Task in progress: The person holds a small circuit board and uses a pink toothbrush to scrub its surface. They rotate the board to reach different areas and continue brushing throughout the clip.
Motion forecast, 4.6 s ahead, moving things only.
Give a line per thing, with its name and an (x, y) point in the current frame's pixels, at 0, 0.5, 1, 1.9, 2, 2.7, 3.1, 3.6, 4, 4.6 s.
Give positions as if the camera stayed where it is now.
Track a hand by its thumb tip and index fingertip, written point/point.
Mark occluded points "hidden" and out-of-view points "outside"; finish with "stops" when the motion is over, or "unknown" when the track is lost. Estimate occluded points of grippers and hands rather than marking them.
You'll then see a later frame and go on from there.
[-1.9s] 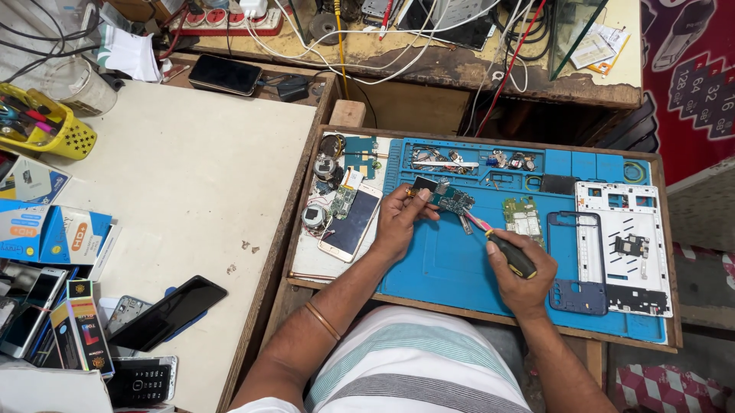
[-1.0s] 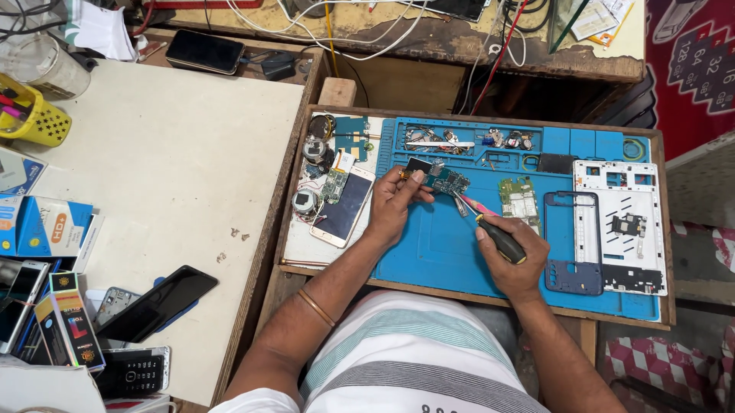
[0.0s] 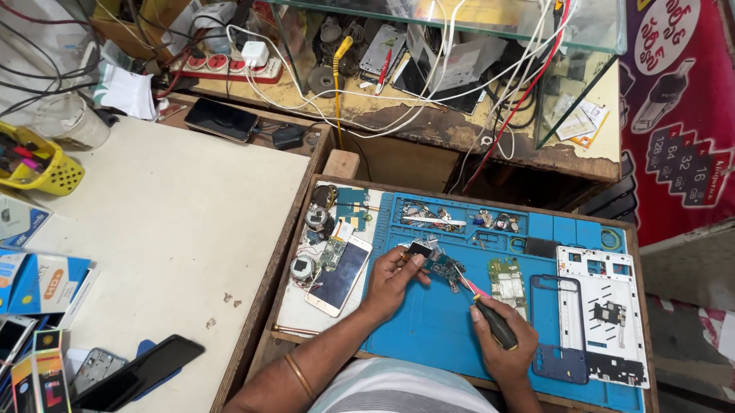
small teal circuit board: (438, 262) (428, 291) (427, 353) (430, 332) (440, 342) (463, 380) (461, 381) (460, 383) (459, 380) (457, 378)
black and yellow screwdriver: (485, 310) (487, 348) outside outside (508, 407) (509, 386) stops
left hand: (421, 260)/(425, 262) (411, 288)/(415, 293) (406, 349)/(411, 350) (410, 330)/(413, 332) (417, 335)/(423, 336) (442, 388)/(453, 359) (442, 382)/(452, 365) (440, 386)/(449, 365) (441, 382)/(452, 362) (440, 378)/(449, 358)
right hand: (475, 313)/(483, 298) (477, 346)/(486, 331) outside outside/(485, 400) (488, 410)/(503, 393) (490, 397)/(502, 377) (487, 398)/(500, 379) stops

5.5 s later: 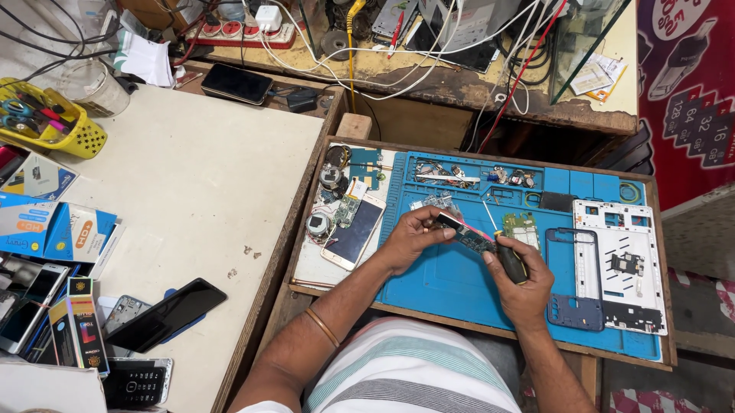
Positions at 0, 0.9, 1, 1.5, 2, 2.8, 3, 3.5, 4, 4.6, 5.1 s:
small teal circuit board: (467, 235) (466, 263) (466, 262) (466, 256) (468, 255) (469, 258) (468, 262) (468, 261) (469, 261) (469, 268) (471, 269)
black and yellow screwdriver: (503, 244) (491, 263) (492, 262) (495, 261) (497, 260) (498, 263) (497, 266) (497, 265) (499, 265) (497, 271) (498, 271)
left hand: (452, 233)/(456, 221) (457, 256)/(463, 235) (457, 255)/(461, 236) (456, 239)/(460, 231) (457, 238)/(462, 231) (456, 242)/(462, 236) (456, 243)/(462, 237) (457, 244)/(460, 239) (457, 245)/(461, 242) (457, 249)/(462, 249) (460, 250)/(463, 252)
right hand: (488, 257)/(499, 240) (473, 261)/(473, 253) (473, 259)/(474, 253) (478, 260)/(475, 253) (479, 258)/(476, 253) (479, 260)/(477, 257) (478, 262)/(476, 259) (479, 261)/(476, 257) (480, 261)/(476, 257) (479, 266)/(476, 263) (481, 266)/(477, 263)

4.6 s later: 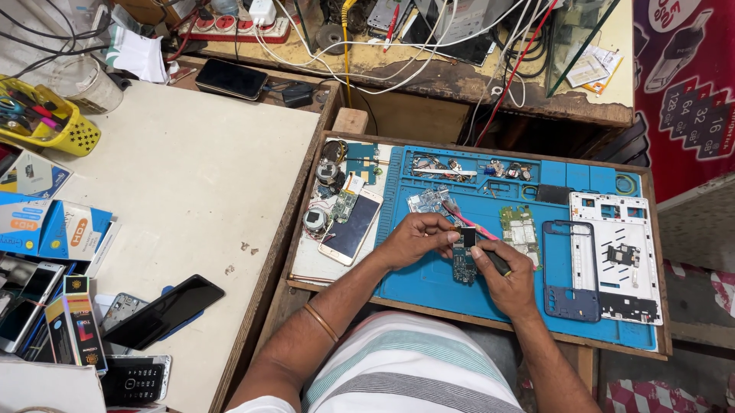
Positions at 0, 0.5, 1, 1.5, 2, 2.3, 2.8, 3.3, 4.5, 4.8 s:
left hand: (453, 236)/(457, 237) (455, 237)/(458, 239) (454, 237)/(457, 240) (454, 236)/(458, 237) (452, 233)/(459, 232) (453, 233)/(460, 226) (452, 229)/(461, 222) (453, 230)/(459, 226) (456, 233)/(463, 229) (454, 234)/(457, 233)
right hand: (474, 252)/(471, 250) (476, 252)/(473, 250) (477, 253)/(474, 250) (476, 253)/(473, 250) (474, 256)/(472, 252) (478, 249)/(476, 245) (475, 247)/(474, 244) (476, 247)/(474, 244) (483, 242)/(482, 238) (480, 243)/(479, 239)

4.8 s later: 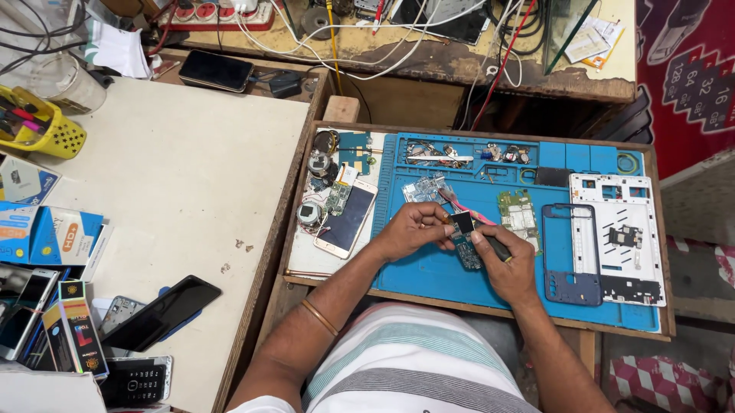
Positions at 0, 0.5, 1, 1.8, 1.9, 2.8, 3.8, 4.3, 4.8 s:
small teal circuit board: (465, 241) (463, 241) (462, 240) (460, 204) (458, 205) (452, 197) (448, 193) (413, 173) (424, 182)
black and yellow screwdriver: (495, 243) (493, 243) (492, 241) (480, 237) (478, 239) (486, 238) (506, 220) (451, 236) (445, 240)
left hand: (448, 229)/(451, 228) (450, 229)/(450, 230) (449, 227)/(447, 231) (434, 199)/(433, 206) (433, 199)/(434, 206) (429, 194)/(430, 202) (421, 190)/(423, 191) (396, 185)/(386, 155) (409, 194)/(404, 172)
right hand: (474, 237)/(474, 233) (473, 237)/(470, 233) (475, 236)/(475, 229) (473, 246)/(482, 227) (471, 247)/(480, 230) (480, 244)/(487, 229) (493, 230)/(502, 214) (446, 259)/(448, 236) (478, 226)/(480, 212)

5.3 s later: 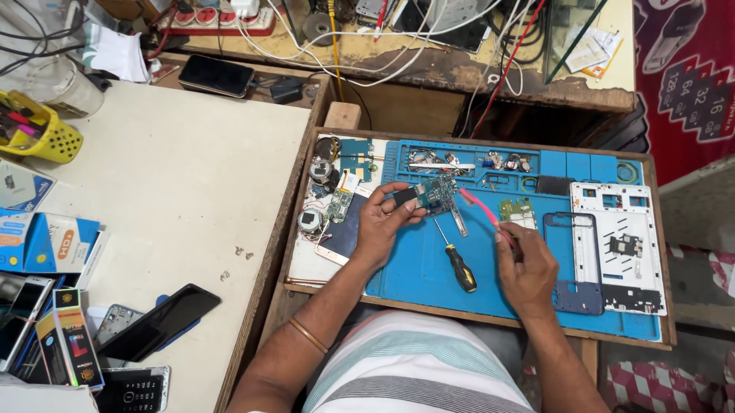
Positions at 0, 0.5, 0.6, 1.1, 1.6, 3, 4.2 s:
pink toothbrush: (494, 220) (488, 221) (482, 224) (481, 225) (474, 230) (463, 238) (484, 225)
left hand: (412, 204)/(407, 185) (414, 208)/(412, 188) (415, 209)/(415, 191) (418, 215)/(420, 195) stops
right hand: (499, 235)/(505, 225) (494, 237)/(494, 223) (489, 237)/(488, 223) (486, 238)/(486, 225) (481, 244)/(478, 231) (470, 252)/(466, 240) (488, 239)/(487, 226)

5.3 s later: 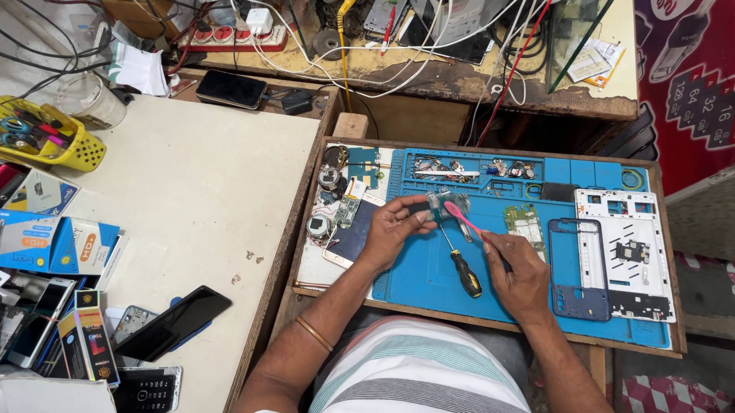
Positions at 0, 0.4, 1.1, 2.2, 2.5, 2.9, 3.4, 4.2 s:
small teal circuit board: (439, 208) (437, 207) (444, 210) (438, 208) (445, 219) (438, 208) (452, 229) (471, 242)
pink toothbrush: (479, 232) (473, 235) (471, 239) (485, 229) (488, 230) (485, 230) (521, 237) (513, 244)
left hand: (423, 215)/(426, 198) (422, 215)/(424, 198) (427, 219)/(431, 200) (421, 214)/(423, 197) (426, 223)/(432, 207) (421, 215)/(423, 199) (432, 230)/(440, 215) (451, 253)/(458, 218)
right hand: (485, 246)/(484, 233) (480, 250)/(479, 237) (476, 251)/(474, 239) (491, 243)/(490, 231) (493, 244)/(492, 231) (491, 246)/(490, 233) (485, 257)/(503, 222) (479, 265)/(487, 238)

